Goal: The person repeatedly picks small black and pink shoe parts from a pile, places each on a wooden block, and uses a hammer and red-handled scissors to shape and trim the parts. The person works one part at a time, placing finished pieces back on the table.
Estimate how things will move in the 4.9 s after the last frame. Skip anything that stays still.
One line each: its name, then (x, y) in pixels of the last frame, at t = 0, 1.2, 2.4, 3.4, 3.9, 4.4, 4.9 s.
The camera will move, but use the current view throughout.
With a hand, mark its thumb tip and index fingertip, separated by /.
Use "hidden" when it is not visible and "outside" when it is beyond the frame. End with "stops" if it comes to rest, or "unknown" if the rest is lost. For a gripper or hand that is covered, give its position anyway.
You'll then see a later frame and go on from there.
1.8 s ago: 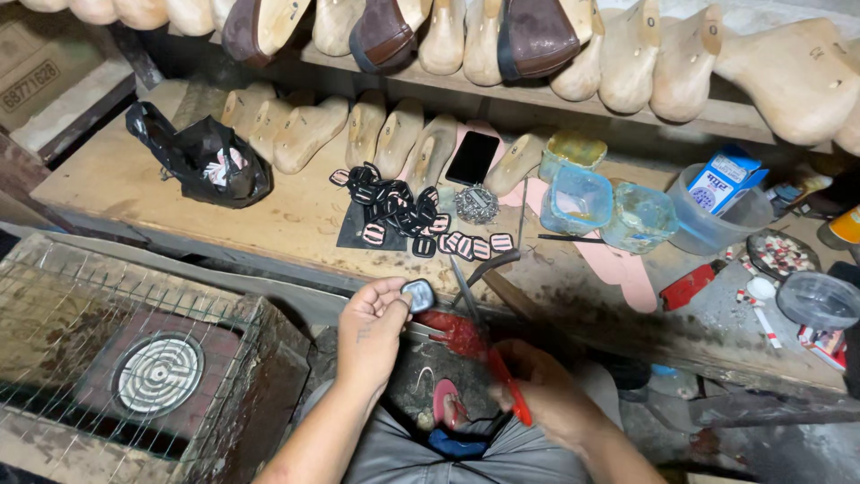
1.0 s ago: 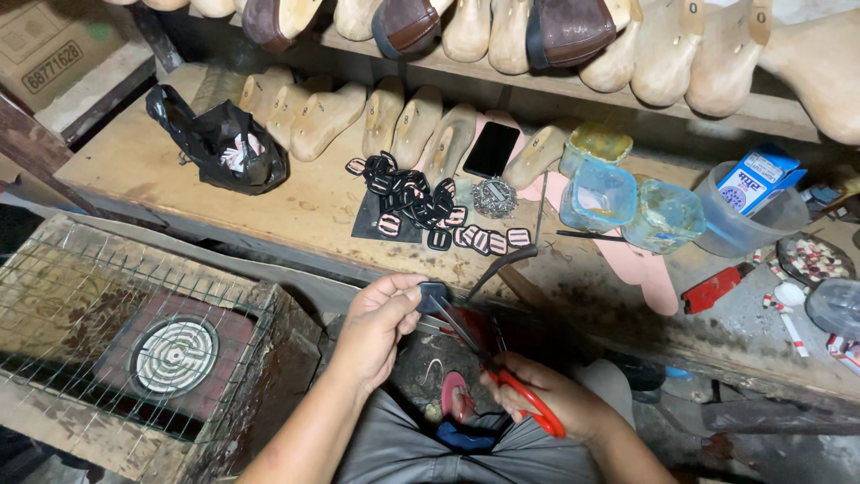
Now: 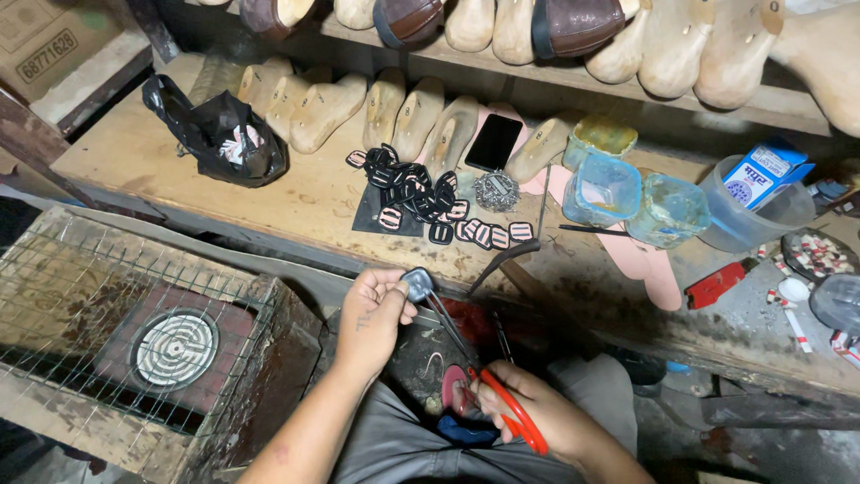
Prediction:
red-handled scissors: (486, 376) (478, 390) (472, 402) (482, 413) stops
black and pink buckle: (417, 284) (431, 306) (429, 313) (429, 328) (426, 332) (429, 322) (424, 337)
left hand: (403, 284)/(405, 278) (416, 306)/(420, 302) (412, 312)/(418, 305) (415, 321)/(422, 314) (411, 325)/(420, 319) (418, 329)/(428, 318) (411, 321)/(421, 333)
right hand: (480, 390)/(481, 400) (471, 400)/(472, 415) (467, 411)/(459, 420) (480, 430)/(478, 435) (477, 441)/(480, 441) (481, 434)/(472, 431) (476, 446)/(493, 428)

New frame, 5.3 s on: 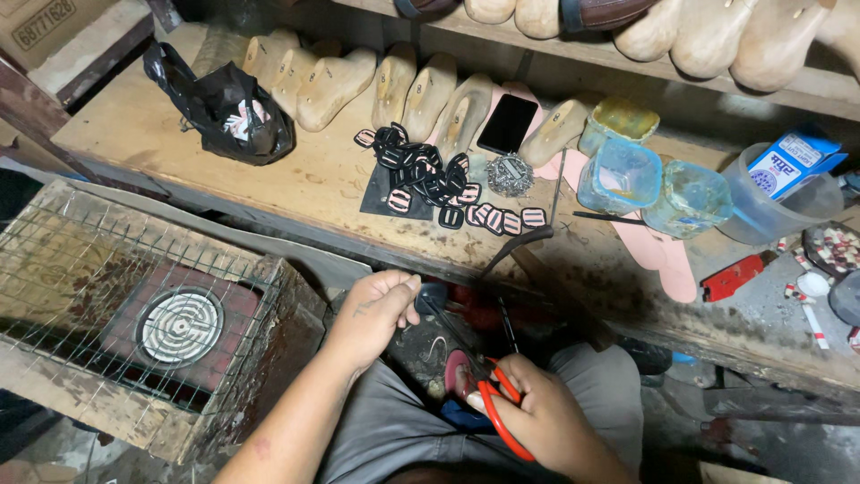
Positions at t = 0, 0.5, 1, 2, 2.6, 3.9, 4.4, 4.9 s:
right hand: (477, 400)/(492, 385) (480, 402)/(494, 379) (488, 397)/(502, 374) (480, 392)/(471, 388) (479, 395)/(486, 404) stops

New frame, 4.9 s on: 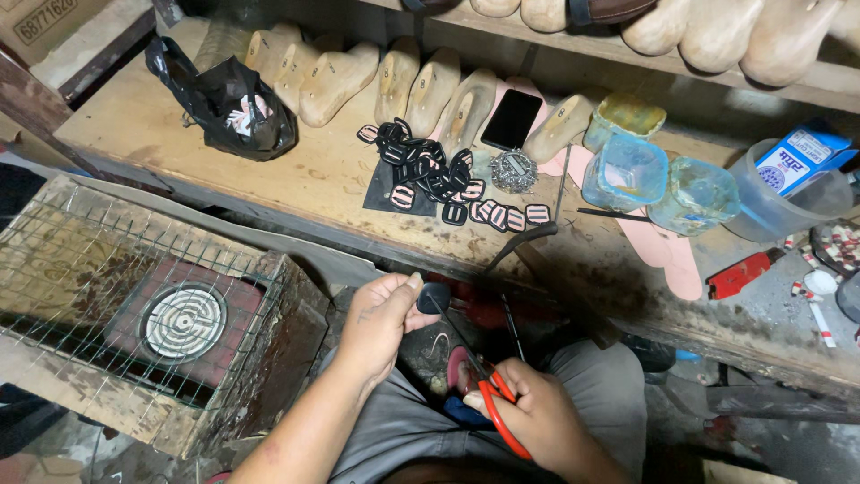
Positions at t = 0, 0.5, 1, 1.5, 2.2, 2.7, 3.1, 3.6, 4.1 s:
red-handled scissors: (484, 378) (574, 312) (629, 286) (689, 301) stops
black and pink buckle: (433, 297) (407, 287) (453, 310) (493, 336) (507, 352) (536, 345) (519, 348) (528, 349) (525, 356)
left hand: (416, 279)/(426, 293) (396, 280)/(403, 283) (451, 314)/(451, 300) (495, 349)/(500, 334) (501, 366)/(508, 339) (533, 368)/(545, 342) (513, 349)/(517, 347) (525, 364)/(541, 347) (523, 366)/(528, 342)
right hand: (473, 401)/(489, 395) (569, 330)/(598, 308) (629, 297)/(636, 292) (508, 338)/(505, 322) (518, 374)/(504, 358) (552, 351)/(528, 343) (532, 354)/(529, 337) (533, 354)/(528, 342) (537, 378)/(523, 356)

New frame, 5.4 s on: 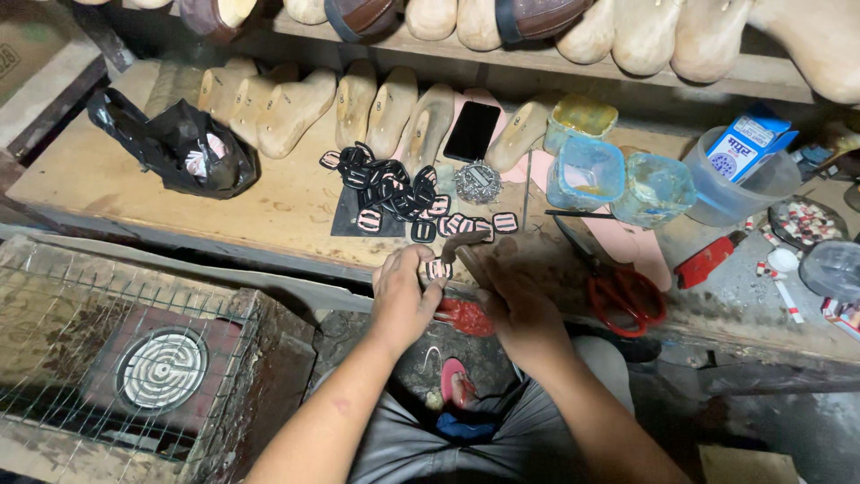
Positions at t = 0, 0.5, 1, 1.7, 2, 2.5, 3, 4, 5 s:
black and pink buckle: (437, 270) (440, 269) (442, 268) (434, 261) (438, 276) (450, 302) (441, 304) (443, 308) (462, 276)
cobbler's hammer: (481, 274) (482, 275) (486, 284) (487, 282) (516, 327) (478, 366) (490, 372) (513, 376) (493, 269)
left hand: (438, 283)/(431, 258) (440, 280)/(425, 248) (440, 283)/(426, 247) (427, 272)/(423, 248) (429, 279)/(438, 265) (441, 307)/(451, 289) (428, 302)/(439, 284) (432, 311)/(443, 299) (455, 292)/(459, 284)
right hand: (482, 297)/(487, 256) (486, 293)/(479, 253) (493, 311)/(493, 269) (496, 299)/(493, 261) (495, 334)/(494, 311) (467, 368)/(475, 358) (474, 372)/(483, 360) (474, 369)/(490, 365) (480, 278)/(474, 262)

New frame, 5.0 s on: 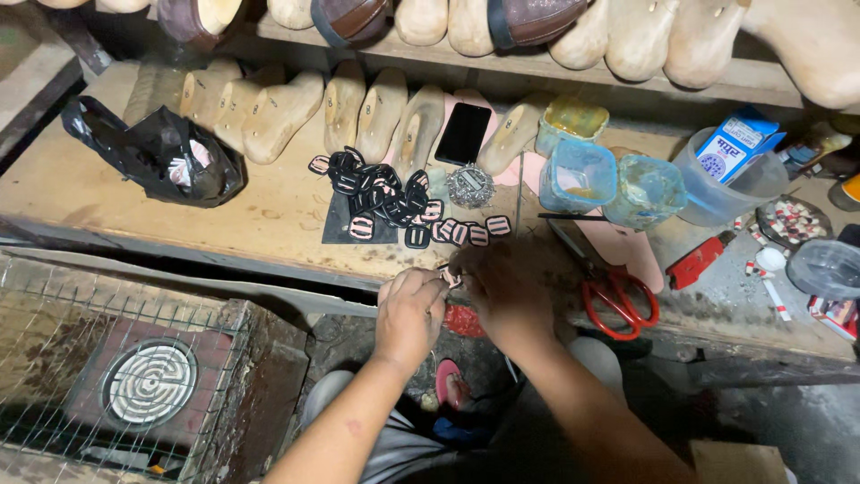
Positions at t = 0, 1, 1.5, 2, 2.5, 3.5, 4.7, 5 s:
black and pink buckle: (449, 277) (451, 279) (449, 268) (434, 314) (448, 324) (455, 313) (478, 268) (477, 268)
cobbler's hammer: (478, 270) (476, 272) (497, 279) (505, 330) (501, 340) (506, 342) (498, 260) (502, 262)
left hand: (442, 293)/(446, 285) (443, 295)/(447, 292) (443, 278)/(444, 276) (433, 315)/(435, 298) (437, 326)/(444, 315) (445, 321)/(450, 309) (472, 284)/(472, 278) (469, 284)/(469, 279)
right hand: (467, 280)/(461, 264) (468, 279)/(468, 264) (503, 306)/(511, 277) (481, 343)/(478, 322) (477, 348)/(475, 323) (484, 351)/(482, 335) (497, 274)/(496, 254) (506, 282)/(498, 260)

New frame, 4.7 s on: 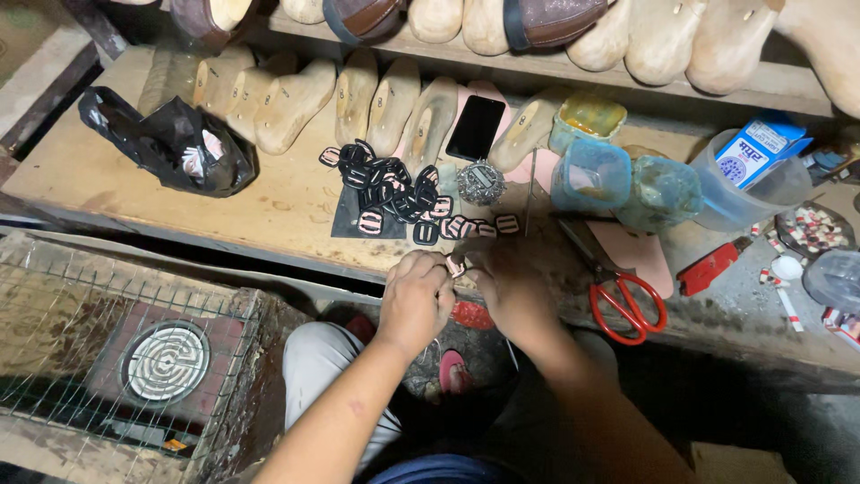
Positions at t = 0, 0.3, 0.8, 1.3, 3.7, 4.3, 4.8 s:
cobbler's hammer: (477, 258) (480, 262) (480, 259) (507, 230) hidden hidden hidden
left hand: (447, 284)/(447, 277) (444, 284)/(443, 278) (443, 282)/(444, 274) (459, 281)/(461, 263) outside outside (385, 322)/(387, 313)
right hand: (475, 273)/(475, 251) (483, 283)/(476, 259) (481, 274)/(478, 259) (500, 248)/(516, 233) unknown

